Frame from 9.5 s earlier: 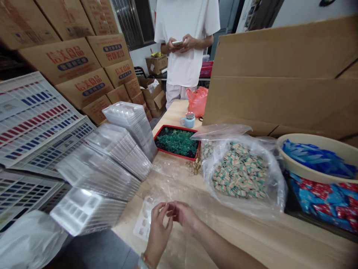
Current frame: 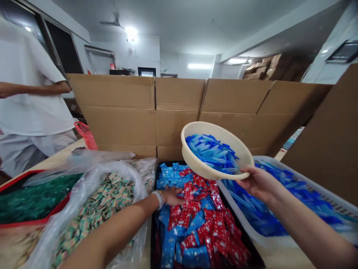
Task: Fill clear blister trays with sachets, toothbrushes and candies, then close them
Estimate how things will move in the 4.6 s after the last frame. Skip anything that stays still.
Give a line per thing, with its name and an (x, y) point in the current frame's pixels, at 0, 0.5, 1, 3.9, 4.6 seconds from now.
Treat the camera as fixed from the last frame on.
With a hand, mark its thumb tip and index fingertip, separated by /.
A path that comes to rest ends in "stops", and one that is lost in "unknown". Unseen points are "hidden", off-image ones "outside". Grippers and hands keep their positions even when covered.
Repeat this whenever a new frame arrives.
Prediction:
cream bowl of blue toothbrushes: (215, 152) (199, 163) (183, 172) hidden (179, 165)

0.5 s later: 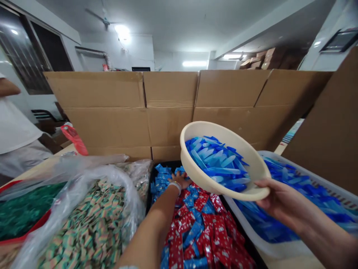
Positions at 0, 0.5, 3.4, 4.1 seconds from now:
cream bowl of blue toothbrushes: (194, 164) (179, 175) hidden (173, 168)

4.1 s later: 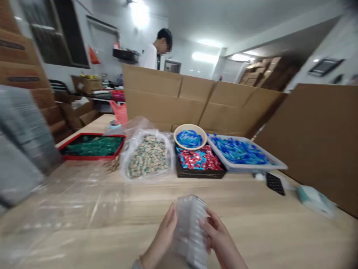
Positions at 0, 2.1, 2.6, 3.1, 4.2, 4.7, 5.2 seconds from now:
stack of clear blister trays: (190, 230) hidden hidden (241, 198) (231, 204) (259, 221) (259, 223)
light blue plastic-wrapped pack: (316, 200) hidden (295, 176) stops
black dotted phone: (275, 183) (275, 183) (275, 175) (279, 174) stops
clear blister tray: hidden hidden hidden hidden (271, 211) (280, 202) (280, 202)

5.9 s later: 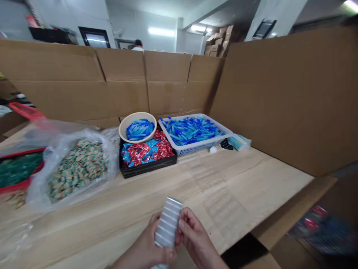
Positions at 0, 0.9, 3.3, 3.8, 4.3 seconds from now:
stack of clear blister trays: (167, 228) (144, 220) (120, 265) (130, 250) (140, 236)
clear blister tray: hidden hidden (193, 260) (190, 243) (190, 243)
left hand: (180, 257)/(179, 225) (149, 244)/(153, 221) (119, 249)/(125, 249) unknown
right hand: (178, 219)/(180, 222) (151, 218)/(156, 220) outside (216, 219)/(221, 206) (182, 207)/(181, 202)

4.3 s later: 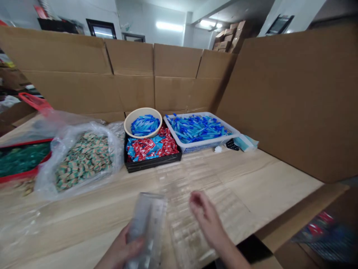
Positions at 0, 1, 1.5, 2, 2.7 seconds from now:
stack of clear blister trays: (145, 230) outside (100, 268) (93, 221) outside
clear blister tray: hidden hidden hidden (140, 225) (114, 236)
left hand: (145, 237)/(153, 220) outside/(77, 267) outside/(115, 259) (87, 208)/(98, 209) unknown
right hand: (188, 204)/(186, 199) (134, 210)/(139, 212) (98, 264)/outside (145, 239)/(150, 241) outside

